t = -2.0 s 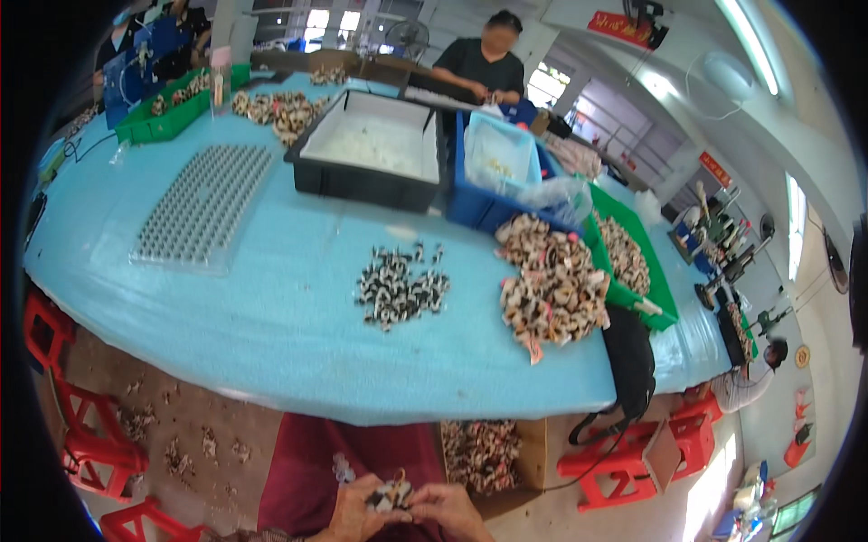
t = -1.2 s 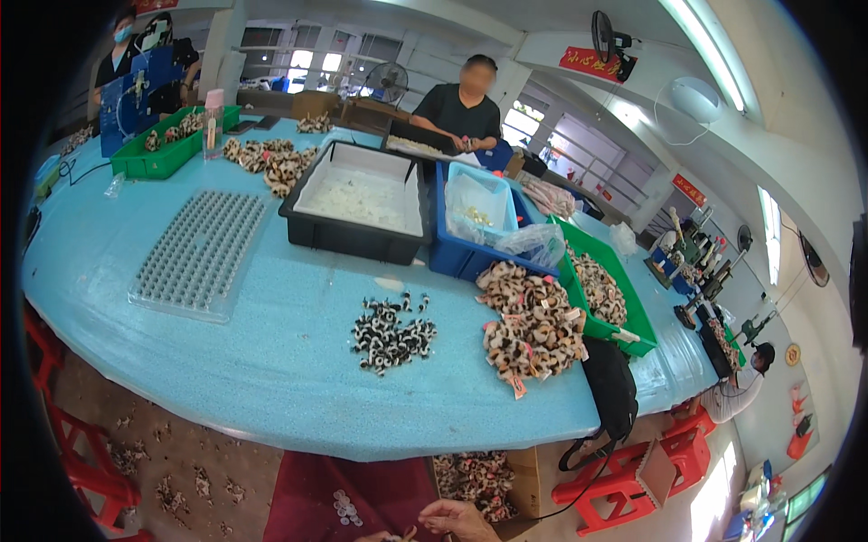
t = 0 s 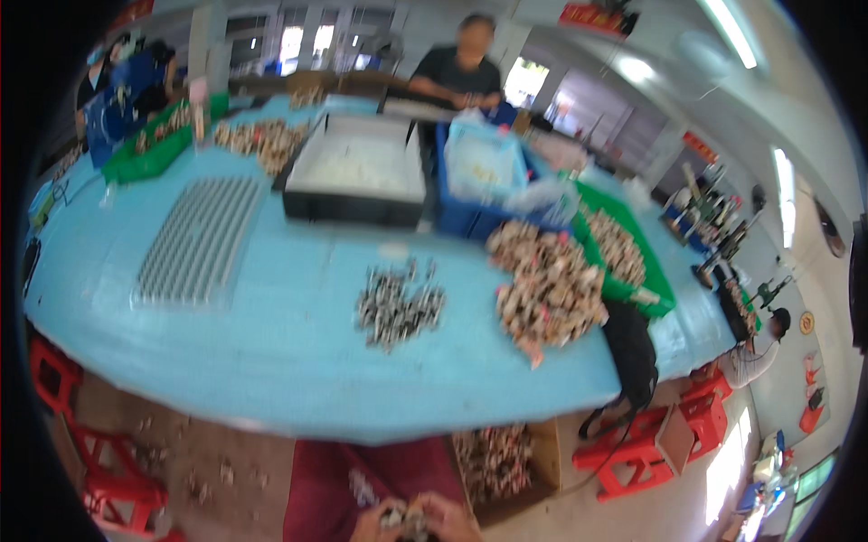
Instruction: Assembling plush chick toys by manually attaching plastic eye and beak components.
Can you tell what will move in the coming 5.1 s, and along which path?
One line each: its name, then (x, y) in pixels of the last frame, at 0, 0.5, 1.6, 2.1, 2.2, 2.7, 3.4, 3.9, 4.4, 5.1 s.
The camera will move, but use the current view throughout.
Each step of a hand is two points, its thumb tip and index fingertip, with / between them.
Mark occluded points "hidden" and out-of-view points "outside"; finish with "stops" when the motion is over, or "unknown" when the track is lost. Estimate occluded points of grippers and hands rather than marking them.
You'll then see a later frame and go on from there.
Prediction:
spotted plush chick toy: (404, 523) (395, 535) outside outside outside outside outside outside outside outside
left hand: (412, 521)/(406, 509) (405, 535)/(395, 518) outside outside outside outside outside outside outside outside
right hand: (413, 512)/(411, 505) (416, 527)/(423, 526) outside/(424, 541) outside/(411, 533) outside/(414, 540) outside outside outside outside outside

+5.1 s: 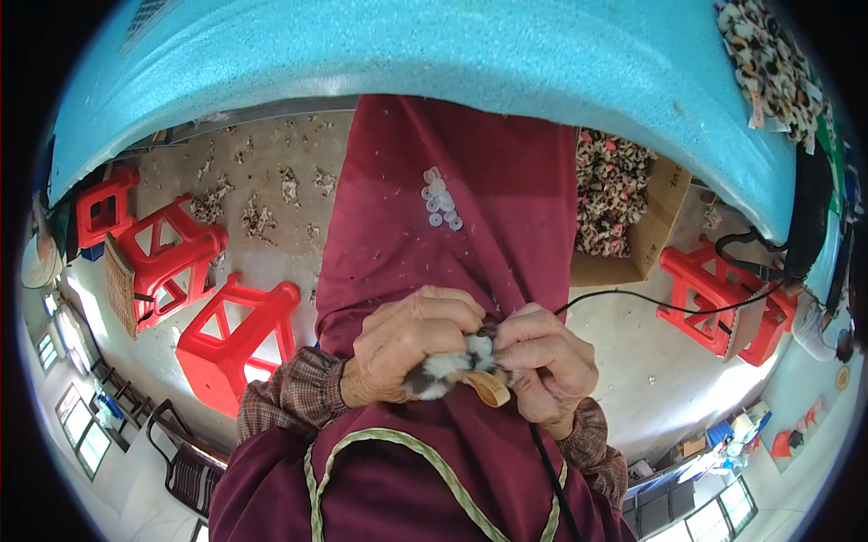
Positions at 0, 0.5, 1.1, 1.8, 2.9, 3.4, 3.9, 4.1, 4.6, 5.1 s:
spotted plush chick toy: (464, 363) (450, 322) (396, 330) (406, 324) (403, 326) (404, 352) (400, 335) (398, 332) (403, 317) (413, 274)
translucent plastic washer: hidden hidden hidden hidden (432, 186) (414, 310) (403, 303) (402, 302) hidden hidden
left hand: (470, 370)/(460, 345) (455, 322)/(464, 303) (402, 337)/(398, 310) (413, 332)/(408, 303) (411, 330)/(404, 302) (407, 353)/(401, 331) (402, 325)/(394, 310) (402, 323)/(390, 305) (405, 317)/(401, 281) (412, 260)/(420, 243)
right hand: (495, 357)/(498, 354) (502, 308)/(504, 290) (454, 192)/(446, 183) (446, 190)/(439, 180) (426, 194)/(434, 182) (418, 321)/(409, 300) (411, 310)/(400, 300) (411, 308)/(401, 298) (422, 289)/(418, 295) (430, 286)/(421, 275)

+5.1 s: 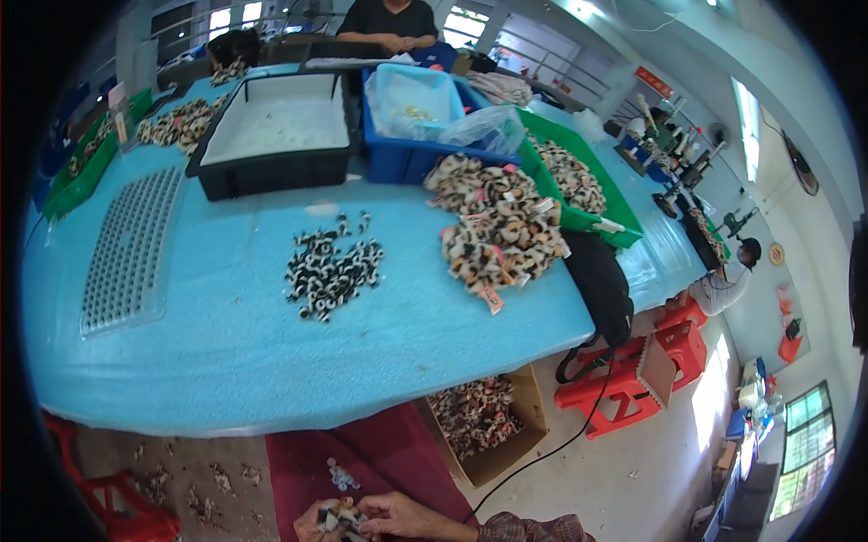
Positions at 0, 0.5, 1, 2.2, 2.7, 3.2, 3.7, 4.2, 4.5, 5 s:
spotted plush chick toy: (342, 519) (352, 528) (343, 539) (336, 521) (354, 530) outside (389, 534) (388, 528) (379, 528) (371, 531)
left hand: (337, 511)/(338, 499) (353, 529)/(344, 516) (340, 533)/(333, 522) (333, 512)/(327, 501) (353, 519)/(350, 507) (347, 530)/(362, 519) (352, 522)/(367, 510) (358, 515)/(376, 504) (347, 525)/(369, 512) (354, 512)/(375, 513)
right hand: (355, 522)/(348, 518) (356, 532)/(348, 521) (365, 420)/(356, 407) (405, 391)/(406, 378) (363, 517)/(359, 507) (370, 512)/(371, 515) (382, 504)/(381, 507) (385, 496)/(385, 497) (386, 496)/(386, 497) (370, 504)/(365, 500)

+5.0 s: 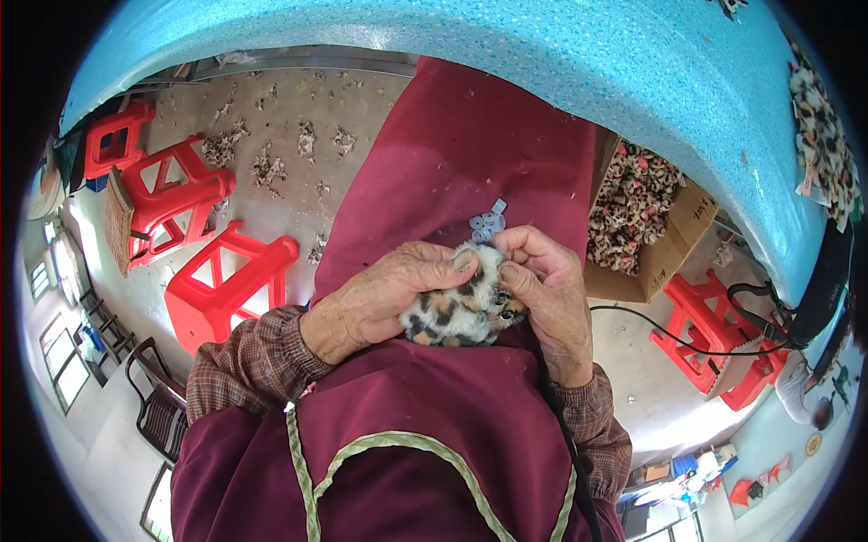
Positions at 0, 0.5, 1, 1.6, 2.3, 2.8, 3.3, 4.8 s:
spotted plush chick toy: (465, 301) (470, 302) (468, 301) (463, 298) (448, 259) (446, 255) (466, 248) (504, 213)
small black plastic beak: hidden hidden hidden hidden hidden (733, 17) (763, 95) hidden
left hand: (467, 262)/(489, 275) (459, 267)/(488, 278) (464, 267)/(487, 277) (459, 262)/(480, 271) (436, 228)/(465, 216) (433, 219)/(460, 213) (457, 213)/(497, 203) (509, 209)/(521, 194)
right hand: (495, 262)/(489, 249) (503, 254)/(499, 247) (500, 254)/(500, 250) (494, 263)/(495, 254) (737, 26)/(740, 11) (734, 20)/(734, 9) (775, 112)/(767, 86) (527, 221)/(528, 203)

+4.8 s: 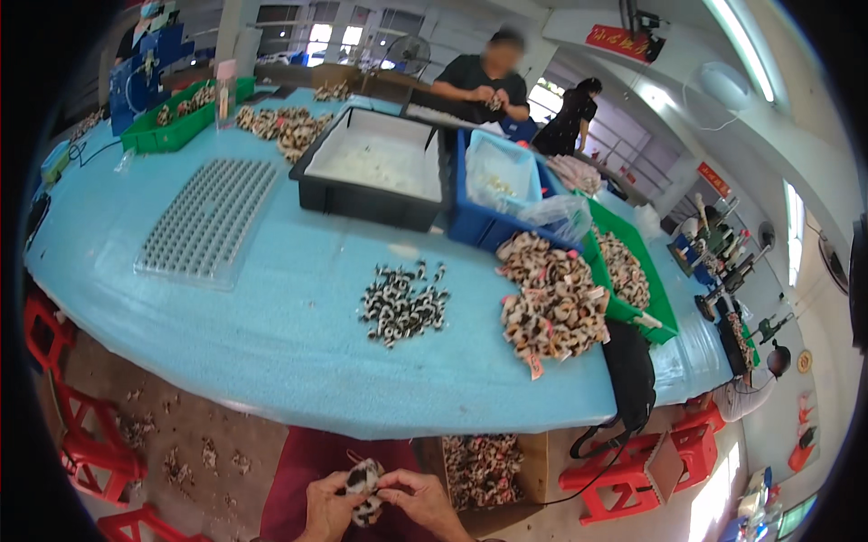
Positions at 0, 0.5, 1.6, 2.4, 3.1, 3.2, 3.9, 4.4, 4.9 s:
spotted plush chick toy: (365, 492) (371, 502) (358, 532) outside outside stops
translucent plastic washer: hidden hidden hidden hidden hidden hidden hidden (362, 487) outside
left hand: (365, 488)/(370, 480) (375, 508)/(375, 498) (359, 527)/(362, 516) outside outside outside outside outside outside
right hand: (380, 493)/(377, 484) (382, 506)/(385, 508) (372, 526)/(365, 513) outside (366, 497)/(364, 487) (365, 494)/(365, 484) (361, 494)/(361, 484) (365, 488)/(360, 479) (360, 538)/(350, 537)

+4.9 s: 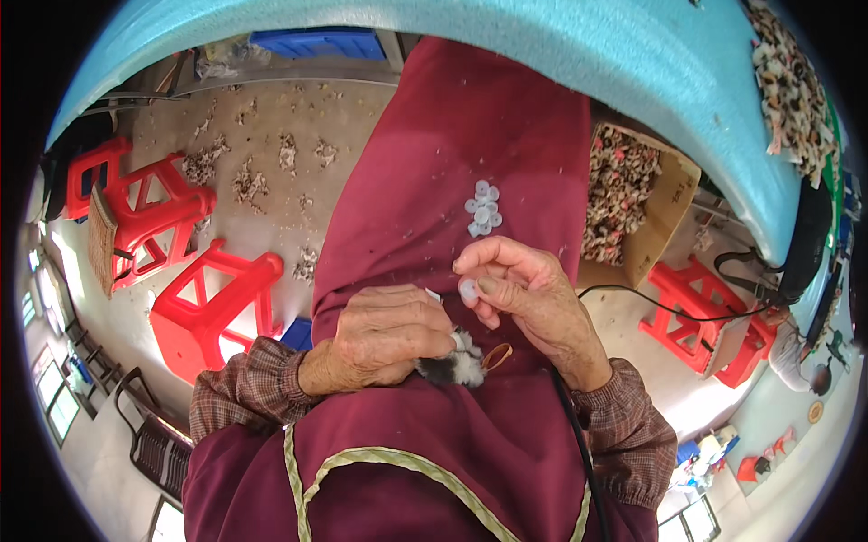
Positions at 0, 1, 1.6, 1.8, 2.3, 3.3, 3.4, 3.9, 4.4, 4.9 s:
spotted plush chick toy: (450, 359) (447, 358) (440, 297) (446, 274) hidden hidden hidden hidden hidden (454, 327)
translucent plastic washer: (468, 290) (447, 328) hidden hidden hidden hidden hidden hidden hidden (455, 295)
left hand: (430, 342)/(441, 342) (417, 345)/(438, 331) (442, 287)/(443, 259) (451, 282)/(459, 259) (447, 266)/(450, 249) (450, 277)/(457, 260) (451, 275)/(457, 259) (448, 268)/(452, 259) (449, 278)/(456, 268) (426, 311)/(441, 295)
right hand: (476, 277)/(459, 271) (457, 310)/(451, 322) (456, 275)/(446, 273) (456, 276)/(449, 277) (460, 276)/(452, 268) (458, 312)/(451, 300) (459, 310)/(451, 299) (456, 300)/(454, 282) (472, 271)/(459, 266) (464, 288)/(453, 278)

